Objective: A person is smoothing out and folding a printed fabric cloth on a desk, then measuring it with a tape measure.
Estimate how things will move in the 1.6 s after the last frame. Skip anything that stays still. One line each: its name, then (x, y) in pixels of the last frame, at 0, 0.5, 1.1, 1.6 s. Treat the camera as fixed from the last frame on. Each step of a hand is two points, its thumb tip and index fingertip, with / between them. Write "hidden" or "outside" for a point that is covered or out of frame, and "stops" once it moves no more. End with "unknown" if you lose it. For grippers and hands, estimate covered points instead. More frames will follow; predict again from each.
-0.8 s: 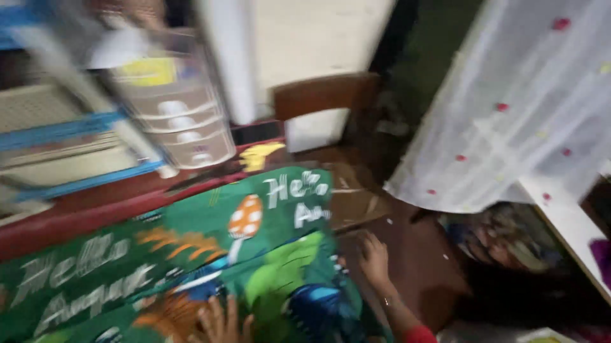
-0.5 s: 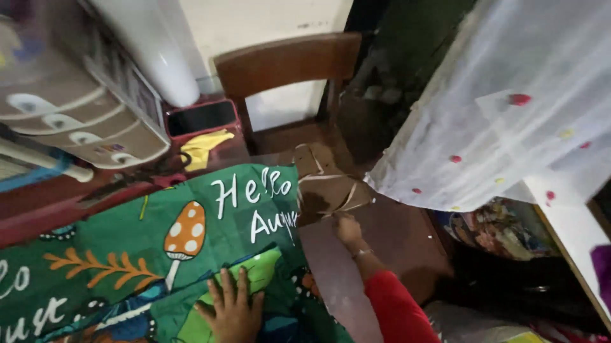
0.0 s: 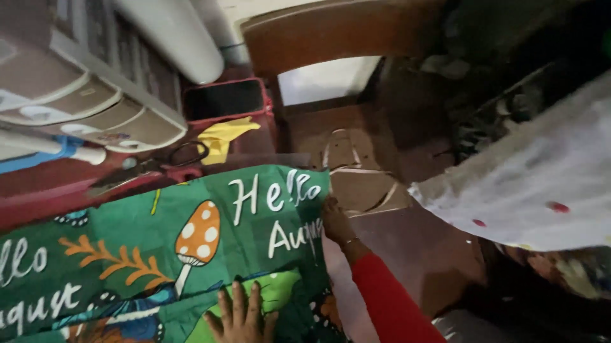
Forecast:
pale pink tape measure: (361, 181) (367, 180) outside outside
left hand: (278, 311)/(253, 283) (277, 312)/(254, 286) outside outside
right hand: (328, 218)/(318, 199) (361, 201)/(360, 193) outside unknown

